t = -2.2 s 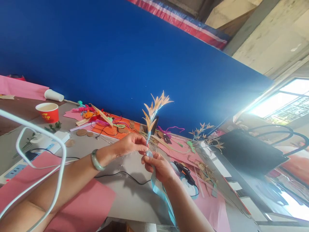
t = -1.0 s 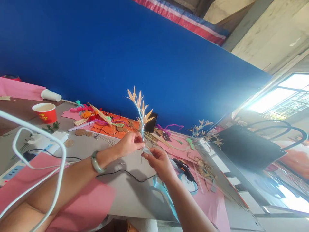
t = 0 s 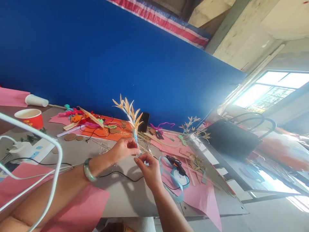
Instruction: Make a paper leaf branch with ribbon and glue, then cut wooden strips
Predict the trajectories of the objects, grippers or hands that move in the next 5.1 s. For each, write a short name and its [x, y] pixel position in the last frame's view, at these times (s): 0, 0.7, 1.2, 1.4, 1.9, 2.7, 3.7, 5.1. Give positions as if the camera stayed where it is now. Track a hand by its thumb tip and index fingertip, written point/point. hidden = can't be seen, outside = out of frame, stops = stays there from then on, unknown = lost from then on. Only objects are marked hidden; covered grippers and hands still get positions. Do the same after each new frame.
paper leaf branch: [133, 119] [136, 126] [129, 120] [128, 118] [127, 112] [113, 123] [99, 126] [100, 127]
light blue ribbon: [169, 175] [176, 181] [147, 161] [162, 170] [162, 175] [148, 169] [143, 163] [159, 187]
black-handled scissors: [150, 151] [150, 151] [150, 151] [150, 151] [150, 151] [151, 157] [147, 156] [135, 158]
large pink paper sheet: [65, 206] [65, 206] [65, 206] [65, 206] [59, 196] [77, 195] stops
left hand: [141, 152]/[136, 149] [143, 155]/[138, 154] [135, 146]/[131, 145] [135, 143]/[131, 141] [132, 141]/[128, 139] [123, 149]/[121, 148] [119, 142]/[117, 143] [123, 146]/[121, 145]
right hand: [136, 158]/[138, 161] [139, 163]/[140, 167] [146, 165]/[146, 169] [95, 205]/[95, 204] [88, 186]/[88, 173] [154, 161]/[154, 156] [150, 163]/[149, 155] [136, 166]/[138, 159]

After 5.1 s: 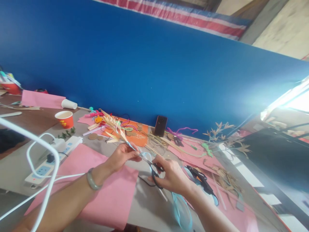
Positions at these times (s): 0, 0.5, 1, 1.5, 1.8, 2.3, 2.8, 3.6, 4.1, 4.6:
right hand: [152, 175]/[155, 167] [155, 172]/[156, 165] [155, 172]/[155, 165] [151, 173]/[154, 167] [148, 174]/[155, 168] [151, 172]/[157, 170] [152, 171]/[156, 168] [148, 174]/[155, 169] [147, 175]/[156, 169] [150, 168]/[154, 165]

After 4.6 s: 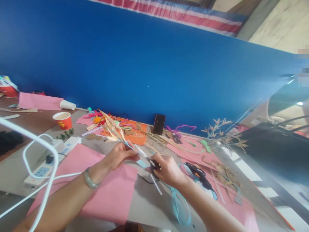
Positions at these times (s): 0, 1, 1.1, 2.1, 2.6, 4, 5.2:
paper leaf branch: [117, 131] [117, 131] [117, 131] [126, 126] [122, 127] [139, 124] [163, 134]
black-handled scissors: [150, 162] [161, 154] stops
left hand: [137, 151]/[135, 151] [138, 150]/[135, 151] [138, 150]/[134, 151] [140, 153]/[137, 153] [138, 149]/[135, 153] [142, 155]/[139, 158] [144, 159]/[145, 164]
right hand: [148, 165]/[153, 162] [139, 157]/[139, 157] [138, 156]/[139, 158] [140, 154]/[139, 159] [139, 155]/[138, 158] [143, 152]/[143, 152] [145, 155]/[144, 151]

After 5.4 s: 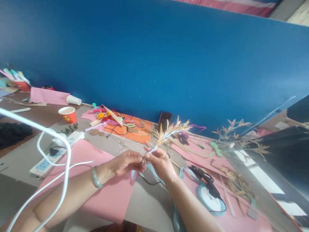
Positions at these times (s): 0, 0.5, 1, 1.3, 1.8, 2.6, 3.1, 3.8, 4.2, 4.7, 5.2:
paper leaf branch: [167, 134] [164, 135] [159, 134] [160, 133] [163, 131] [154, 128] [150, 129] [137, 119] [136, 124] [134, 124] [129, 128]
left hand: [143, 159]/[144, 165] [145, 161]/[141, 165] [141, 153]/[143, 160] [142, 152]/[143, 158] [142, 160]/[141, 159] [143, 159]/[139, 162] [142, 161]/[140, 164] [139, 151]/[136, 154] [139, 150]/[137, 155] stops
right hand: [145, 155]/[145, 151] [144, 156]/[144, 150] [146, 152]/[148, 157] [147, 151]/[149, 156] [145, 150]/[147, 156] [142, 153]/[145, 159] [141, 155]/[144, 159] [138, 156]/[139, 161] [140, 156]/[140, 160] [140, 156]/[140, 161] [140, 158]/[141, 163]

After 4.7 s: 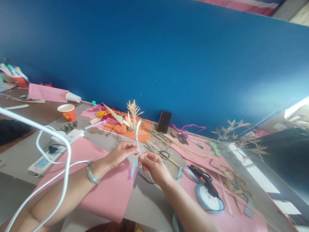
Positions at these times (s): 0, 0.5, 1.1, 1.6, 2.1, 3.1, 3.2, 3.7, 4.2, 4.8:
paper leaf branch: [135, 123] [130, 126] [126, 124] [123, 123] [125, 124] [128, 125] stops
black hot glue gun: [202, 177] [202, 177] [202, 177] [204, 173] [205, 170] [152, 159] stops
left hand: [139, 149]/[137, 154] [138, 150]/[137, 155] [136, 146]/[133, 151] [135, 144]/[133, 149] [136, 145]/[134, 150] [136, 148]/[134, 152] stops

